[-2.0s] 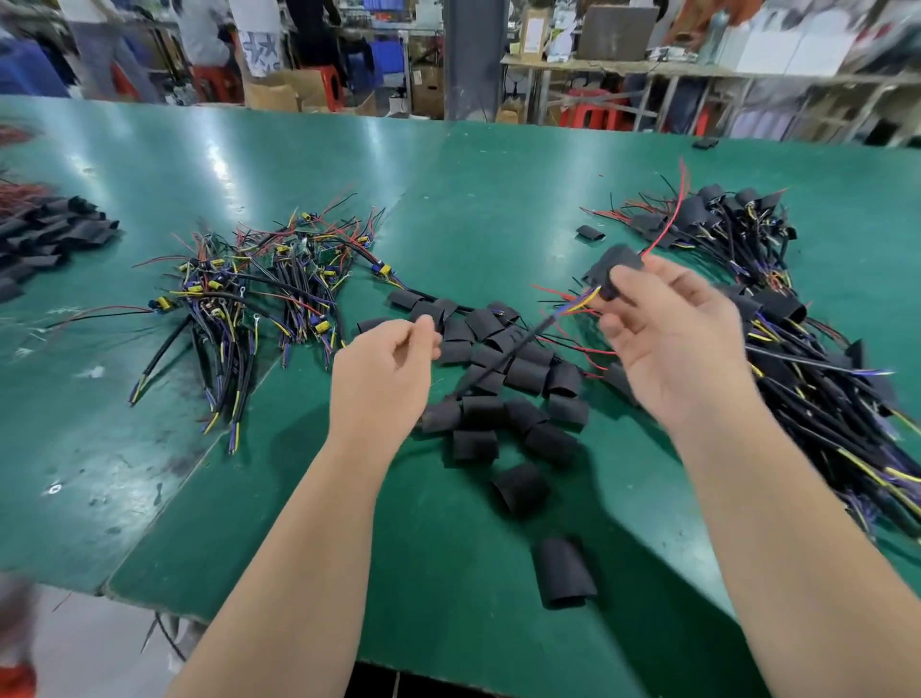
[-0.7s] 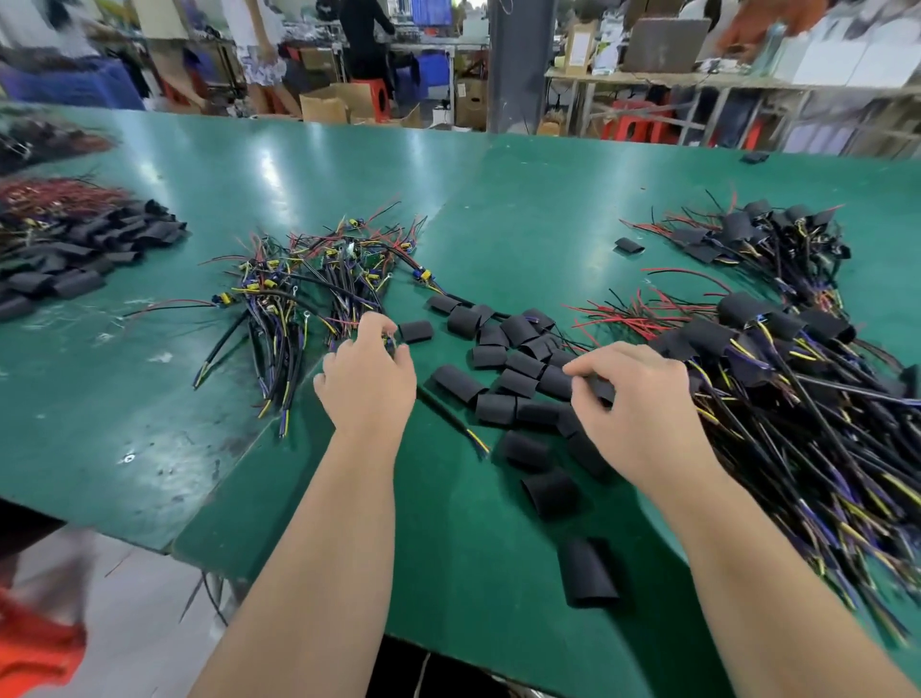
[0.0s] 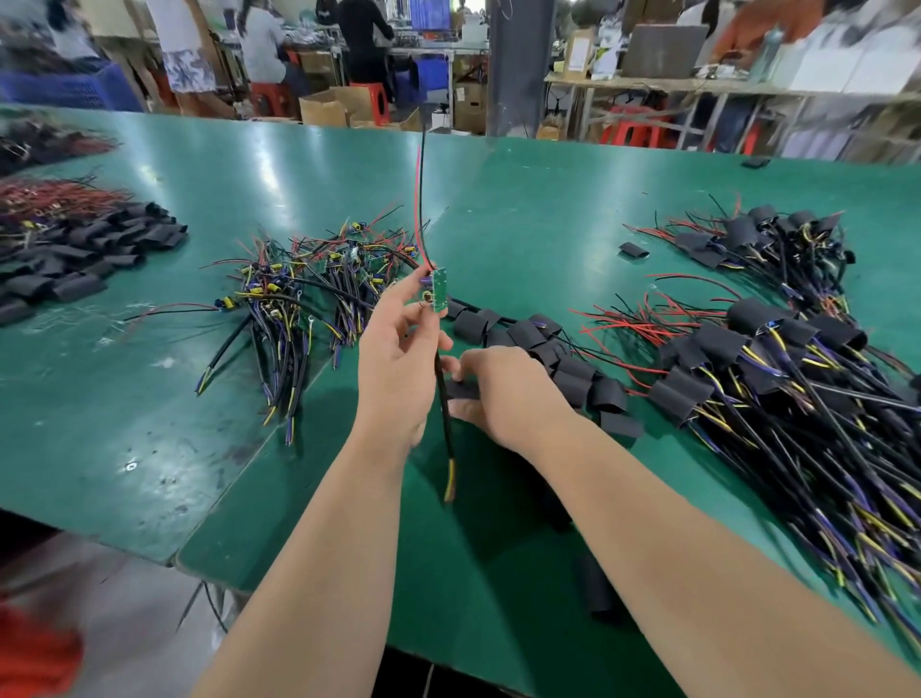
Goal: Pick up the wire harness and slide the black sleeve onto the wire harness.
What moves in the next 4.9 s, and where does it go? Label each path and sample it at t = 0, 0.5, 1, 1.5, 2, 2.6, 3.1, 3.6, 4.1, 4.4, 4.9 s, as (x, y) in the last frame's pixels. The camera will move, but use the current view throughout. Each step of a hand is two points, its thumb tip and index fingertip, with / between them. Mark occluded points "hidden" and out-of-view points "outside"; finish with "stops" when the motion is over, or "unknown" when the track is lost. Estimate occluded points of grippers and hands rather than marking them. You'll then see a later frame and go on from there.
wire harness with red lead: (437, 295) (482, 308) (507, 338) (528, 366) (531, 359) (524, 349) (542, 351) (545, 355) (543, 359) (542, 364) (534, 372)
black sleeve: (462, 390) (502, 374) (711, 290) (718, 287) (638, 319) (579, 347) (575, 348) (576, 351) (569, 355) (570, 359) (557, 363)
left hand: (430, 311)/(431, 265) (465, 321)/(478, 306) (487, 346)/(495, 323) (501, 364)/(519, 348) (505, 357)/(517, 344) (501, 347)/(514, 332) (523, 359)/(534, 342) (530, 353)/(542, 352) (534, 357)/(523, 361) (522, 366)/(535, 367) (521, 382)/(512, 380)
right hand: (448, 399)/(462, 378) (487, 399)/(482, 369) (752, 300)/(708, 286) (742, 292)/(734, 286) (643, 327)/(641, 303) (578, 360)/(581, 343) (574, 352)/(570, 351) (570, 354)/(570, 348) (570, 354)/(562, 349) (559, 356)/(557, 350) (551, 367)/(553, 338)

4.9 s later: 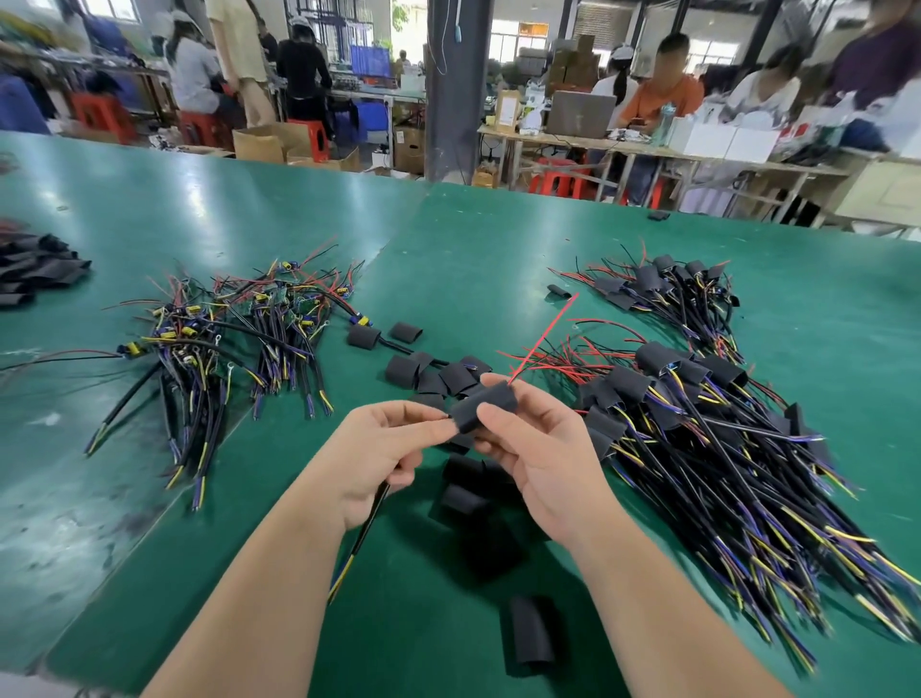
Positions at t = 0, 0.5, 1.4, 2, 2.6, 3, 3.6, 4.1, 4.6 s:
wire harness with red lead: hidden hidden hidden hidden (374, 352) (512, 403) (491, 415) (473, 400) (414, 383)
left hand: (449, 427)/(440, 426) (442, 418)/(441, 412) (355, 401)/(331, 360) (337, 384)/(298, 402) (383, 412)/(374, 435) (357, 499)/(366, 500) (464, 417)/(473, 403) (442, 415)/(444, 409) (378, 394)/(387, 396)
right hand: (477, 412)/(478, 383) (467, 423)/(470, 393) (643, 361)/(649, 327) (522, 424)/(509, 412) (491, 421)/(479, 416) (526, 378)/(510, 373) (495, 404)/(498, 399) (518, 404)/(528, 375) (519, 499)/(568, 475)

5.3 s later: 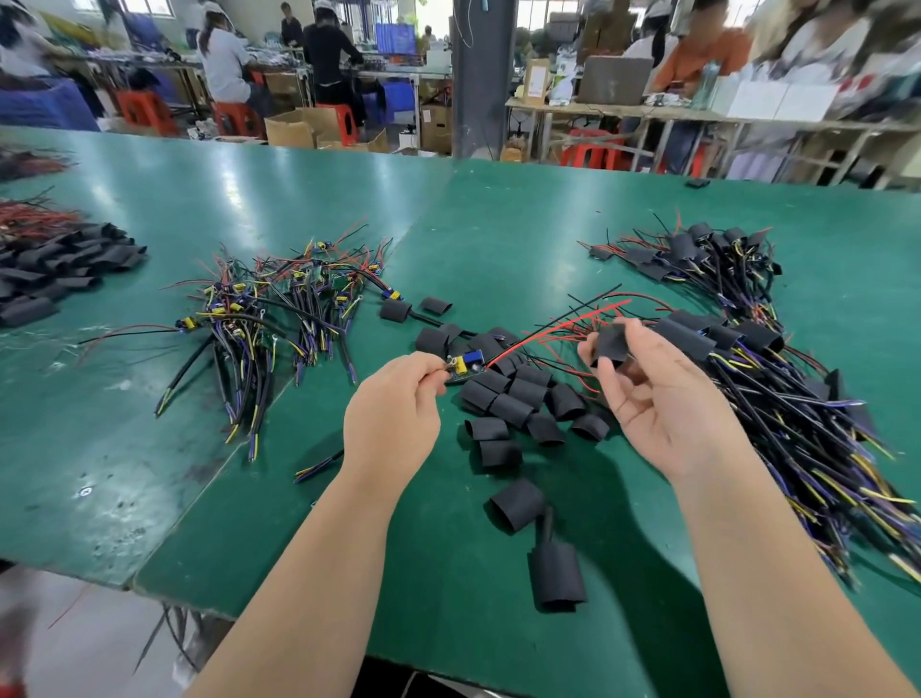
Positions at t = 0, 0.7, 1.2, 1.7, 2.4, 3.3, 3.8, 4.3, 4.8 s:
wire harness with red lead: (465, 364) (472, 368) (478, 373) (503, 385) (507, 391) (509, 382) (515, 379) (523, 384) (527, 373)
black sleeve: (612, 344) (667, 310) (667, 312) (579, 345) (543, 368) (545, 360) (556, 360) stops
left hand: (429, 370)/(443, 373) (437, 375)/(448, 380) (444, 380)/(455, 384) (468, 392)/(477, 396) (488, 401)/(495, 407) (496, 399)/(499, 384) (492, 389)/(492, 381) (503, 387)/(497, 387) (501, 382)/(501, 377)
right hand: (626, 325)/(615, 326) (665, 318)/(674, 305) (661, 319)/(675, 307) (562, 364)/(577, 322) (516, 392)/(529, 344) (523, 384)/(528, 349) (532, 371)/(532, 345) (544, 358)/(553, 369) (558, 350)/(537, 355)

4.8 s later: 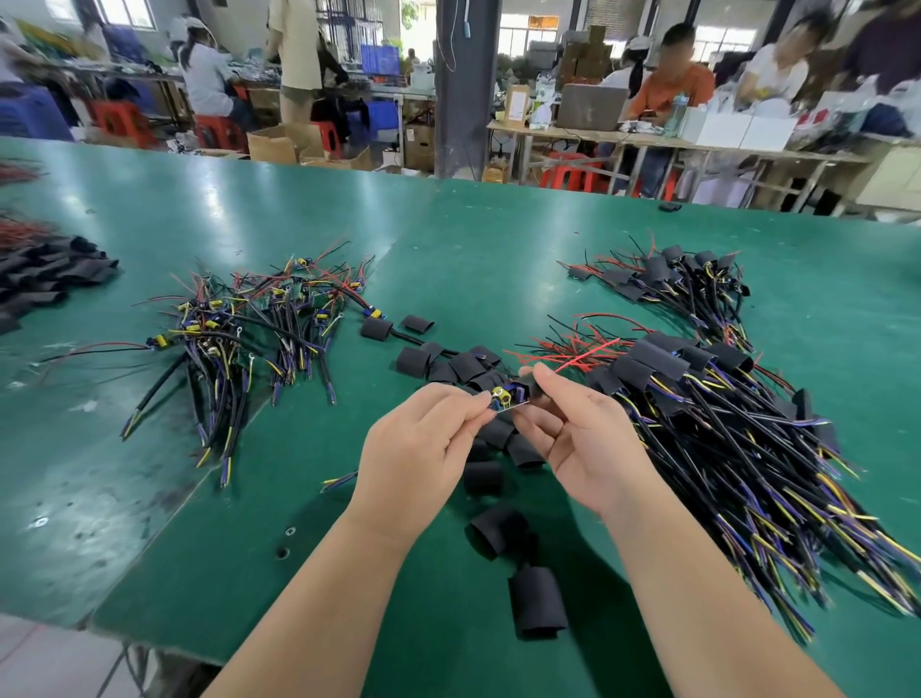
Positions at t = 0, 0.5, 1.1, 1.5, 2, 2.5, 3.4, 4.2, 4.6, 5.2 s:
wire harness with red lead: (507, 396) (494, 386) (496, 399) (506, 391) (503, 392) (499, 400) (483, 405) (692, 369) hidden hidden
black sleeve: (534, 384) (531, 376) (516, 396) (528, 385) (527, 386) (515, 392) (499, 391) (674, 356) hidden hidden
wire harness with red lead: hidden hidden hidden hidden hidden hidden hidden hidden (231, 353) (291, 309)
left hand: (481, 404)/(481, 399) (467, 396)/(466, 387) (480, 405)/(480, 397) (481, 394)/(489, 391) (480, 400)/(499, 383) (476, 402)/(494, 392) (479, 414)/(475, 420) (280, 386)/(244, 361) (267, 379)/(250, 407) (289, 409)/(286, 435)
right hand: (536, 372)/(516, 377) (534, 380)/(523, 357) (512, 388)/(509, 398) (534, 366)/(525, 391) (527, 363)/(516, 388) (505, 381)/(500, 389) (499, 391)/(491, 357) (705, 386)/(682, 346) (651, 379)/(626, 353) (534, 414)/(506, 402)

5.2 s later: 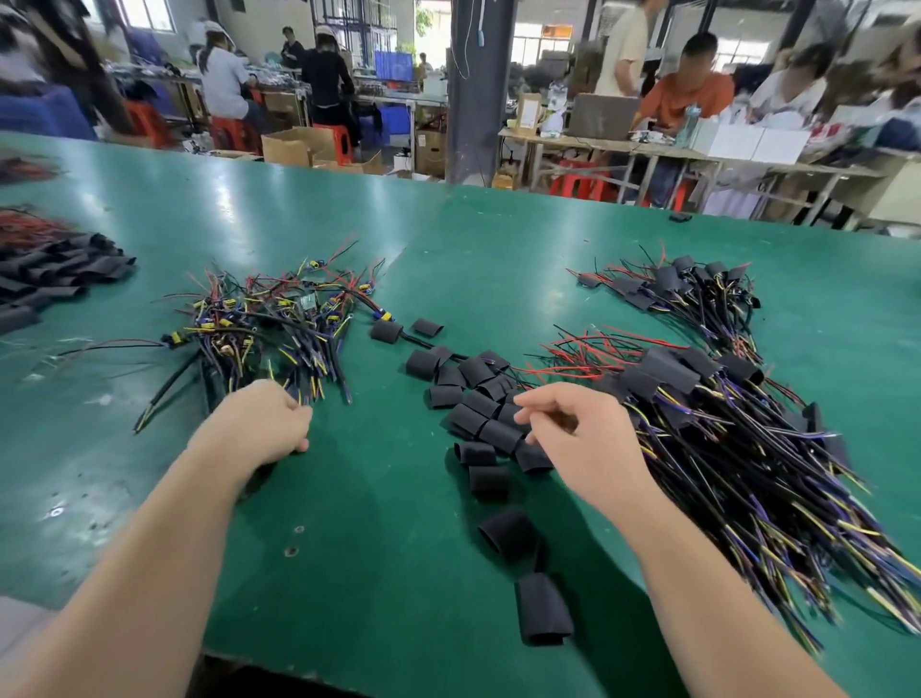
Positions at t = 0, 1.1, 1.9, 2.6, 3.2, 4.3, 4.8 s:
wire harness with red lead: (304, 309) (275, 325) (247, 306) (493, 380) (508, 390) (418, 362) (427, 367)
wide black sleeve: (544, 609) (544, 609) (544, 609) (544, 609) (544, 609) (553, 468) (572, 484)
left hand: (298, 409)/(294, 434) (283, 330)/(270, 307) (249, 347)/(236, 310) (462, 375)/(497, 339) (481, 392)/(488, 385) (392, 374)/(399, 353) (404, 380)/(409, 364)
right hand: (542, 420)/(514, 407) (546, 418)/(522, 410) (549, 417)/(525, 409) (510, 410)/(500, 365) (523, 391)/(524, 398) (529, 467)/(532, 452) (482, 437)/(510, 417)

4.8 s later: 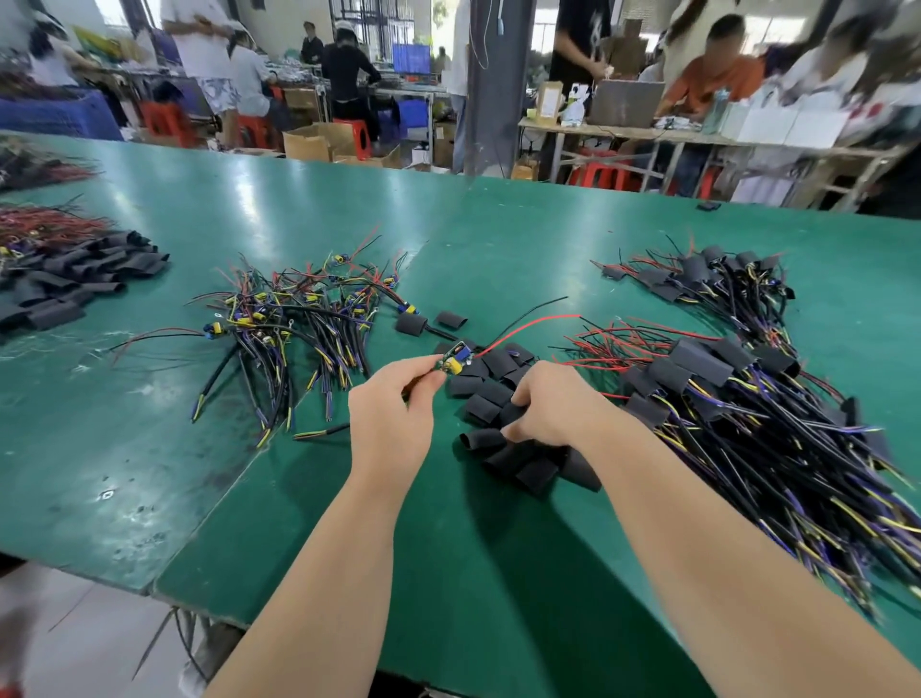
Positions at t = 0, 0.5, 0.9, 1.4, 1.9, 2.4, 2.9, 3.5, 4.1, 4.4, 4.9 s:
wire harness with red lead: (455, 358) (460, 359) (463, 357) (469, 359) (478, 364) (494, 381) (532, 395) (527, 395) (522, 401) (516, 397) (509, 387)
black sleeve: (514, 414) (599, 366) (639, 368) (665, 337) (657, 338) (664, 335) (593, 356) (555, 381) (535, 389) (535, 390) (531, 378)
left hand: (433, 371)/(437, 356) (437, 371)/(445, 360) (440, 371)/(456, 360) (448, 372)/(467, 363) (457, 375)/(474, 368) (473, 390)/(488, 381) (509, 407)/(520, 389) (512, 405)/(516, 395) (514, 413)/(513, 401) (510, 408)/(508, 399) (504, 396)/(503, 396)
right hand: (509, 429)/(538, 408) (570, 379)/(571, 350) (630, 358)/(642, 336) (680, 336)/(672, 326) (667, 335)/(662, 333) (688, 331)/(666, 324) (598, 353)/(600, 338) (542, 385)/(551, 365) (539, 379)/(530, 377) (534, 386)/(531, 374) (515, 413)/(521, 349)

